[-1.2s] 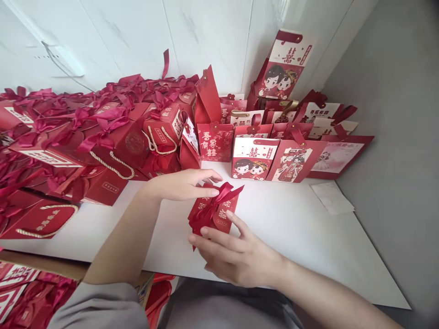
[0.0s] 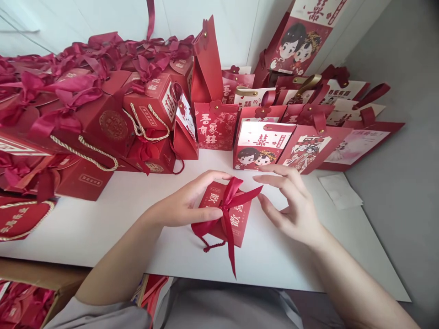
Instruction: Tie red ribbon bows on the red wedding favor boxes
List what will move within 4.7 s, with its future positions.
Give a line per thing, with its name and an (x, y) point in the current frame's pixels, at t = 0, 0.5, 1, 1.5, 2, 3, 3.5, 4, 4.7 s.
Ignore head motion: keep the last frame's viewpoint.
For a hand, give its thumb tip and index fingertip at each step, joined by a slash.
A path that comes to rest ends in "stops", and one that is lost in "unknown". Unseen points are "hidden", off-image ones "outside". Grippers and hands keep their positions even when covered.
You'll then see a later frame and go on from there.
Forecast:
left hand: (225, 212)/(235, 178) (206, 194)/(221, 191) (204, 186)/(210, 178) (208, 198)/(206, 189) (211, 200)/(198, 208) (217, 198)/(201, 209) (216, 188)/(217, 201) (216, 198)/(204, 207) (220, 199)/(210, 210)
right hand: (263, 195)/(254, 183) (262, 218)/(244, 215) (266, 201)/(259, 196) (252, 206)/(260, 212) (256, 205)/(265, 217) (254, 241)/(247, 218) (259, 213)/(256, 218) (261, 216)/(258, 210) (246, 203)/(244, 206)

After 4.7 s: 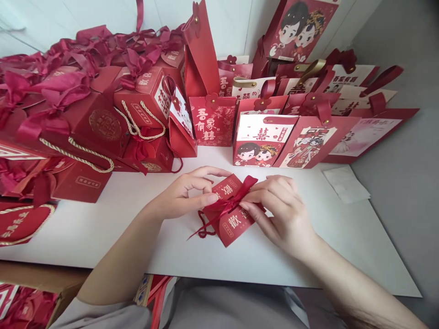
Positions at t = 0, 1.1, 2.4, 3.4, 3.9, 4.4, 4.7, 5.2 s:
small red favor box with ribbon bow: (231, 209) (233, 206) (237, 209) (246, 209) stops
left hand: (218, 199)/(209, 210) (224, 191)/(215, 205) (224, 197)/(223, 179) (229, 221)/(232, 224) (222, 257)/(224, 263) (244, 204)/(249, 197) (245, 206)/(248, 204) (242, 204)/(244, 202)
right hand: (246, 202)/(243, 205) (246, 201)/(245, 204) (263, 195)/(261, 176) (249, 205)/(246, 204) (253, 203)/(249, 204) (269, 204)/(285, 210) (264, 210)/(277, 217) (275, 218)/(286, 224)

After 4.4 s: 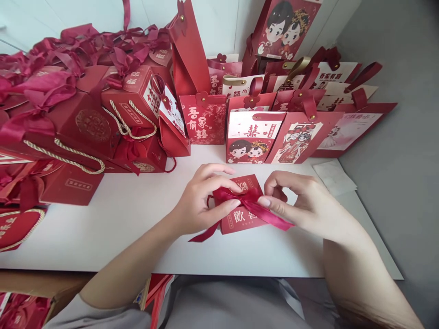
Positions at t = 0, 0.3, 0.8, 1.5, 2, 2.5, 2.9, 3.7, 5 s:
small red favor box with ribbon bow: (239, 203) (240, 204) (239, 202) (241, 202) (235, 209) (234, 208) (231, 208) (237, 211) (237, 204)
left hand: (235, 200)/(240, 193) (237, 201)/(239, 200) (233, 200)/(236, 199) (223, 199)/(227, 196) (231, 207)/(216, 212) (232, 191)/(230, 205) (225, 193)/(217, 206) (227, 204)/(217, 216) (228, 199)/(227, 190)
right hand: (258, 199)/(274, 204) (255, 205)/(267, 211) (265, 212)/(276, 217) (249, 189)/(248, 194) (241, 196)/(255, 210) (242, 196)/(249, 211) (243, 201)/(248, 215) (247, 200)/(259, 212) (251, 187)/(257, 205)

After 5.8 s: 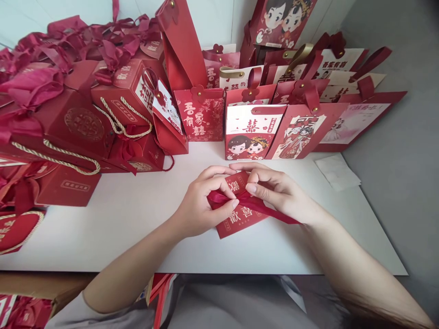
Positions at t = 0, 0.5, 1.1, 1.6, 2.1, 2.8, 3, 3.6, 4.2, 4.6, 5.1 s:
left hand: (235, 202)/(232, 203) (226, 198)/(224, 198) (217, 195)/(220, 189) (229, 201)/(229, 194) (231, 202)/(234, 199) (231, 201)/(236, 198) (231, 201)/(235, 199) (235, 198)/(235, 196) (231, 203)/(233, 203) (214, 182)/(220, 178) (218, 192)/(220, 194)
right hand: (246, 186)/(257, 200) (249, 189)/(252, 202) (241, 195)/(247, 203) (248, 199)/(257, 201) (248, 194)/(260, 211) (247, 197)/(250, 203) (245, 196)/(245, 204) (257, 182)/(260, 204) (254, 171)/(249, 195) (251, 171)/(245, 165) (280, 189)/(260, 198)

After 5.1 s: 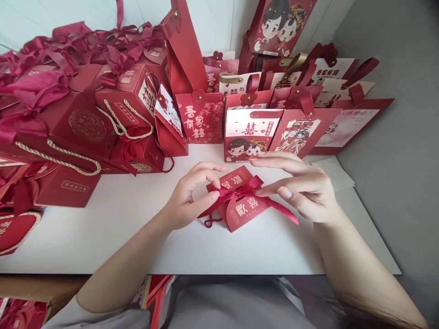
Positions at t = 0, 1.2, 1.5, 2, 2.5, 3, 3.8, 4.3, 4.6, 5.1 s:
small red favor box with ribbon bow: (237, 197) (224, 202) (224, 202) (223, 201) (226, 200) (227, 200) (225, 198) (230, 210) stops
left hand: (218, 192)/(220, 194) (214, 180)/(206, 195) (227, 196)/(203, 194) (225, 196)/(201, 192) (230, 206)/(208, 193) (226, 196)/(208, 195) (218, 184)/(207, 207) (224, 193)/(216, 215) (226, 195)/(214, 213) (219, 198)/(206, 217)
right hand: (277, 188)/(258, 197) (248, 241)/(237, 245) (245, 241)/(239, 247) (252, 238)/(246, 245) (264, 220)/(263, 216) (251, 203)/(247, 203) (243, 200)/(239, 190) (245, 201)/(248, 206) (243, 198)/(253, 215) (243, 197)/(255, 215)

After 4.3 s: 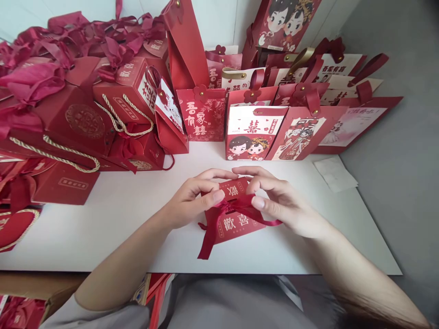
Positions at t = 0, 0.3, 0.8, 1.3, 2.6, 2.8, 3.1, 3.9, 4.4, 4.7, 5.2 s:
small red favor box with ribbon bow: (233, 209) (234, 208) (232, 208) (230, 208) (233, 201) (234, 198) (235, 198) (233, 199) (231, 198) stops
left hand: (227, 192)/(218, 215) (228, 194)/(216, 212) (222, 197)/(208, 216) (223, 203)/(209, 213) (227, 199)/(228, 199) (217, 180)/(222, 183) (215, 187)/(218, 180) (222, 183)/(210, 199) stops
right hand: (249, 201)/(251, 206) (246, 197)/(256, 215) (246, 196)/(258, 214) (245, 197)/(258, 216) (243, 183)/(253, 199) (261, 171)/(250, 171) (289, 207)/(274, 203) (248, 196)/(241, 199) (248, 193)/(245, 202) (249, 193)/(246, 197) (226, 222)/(218, 209)

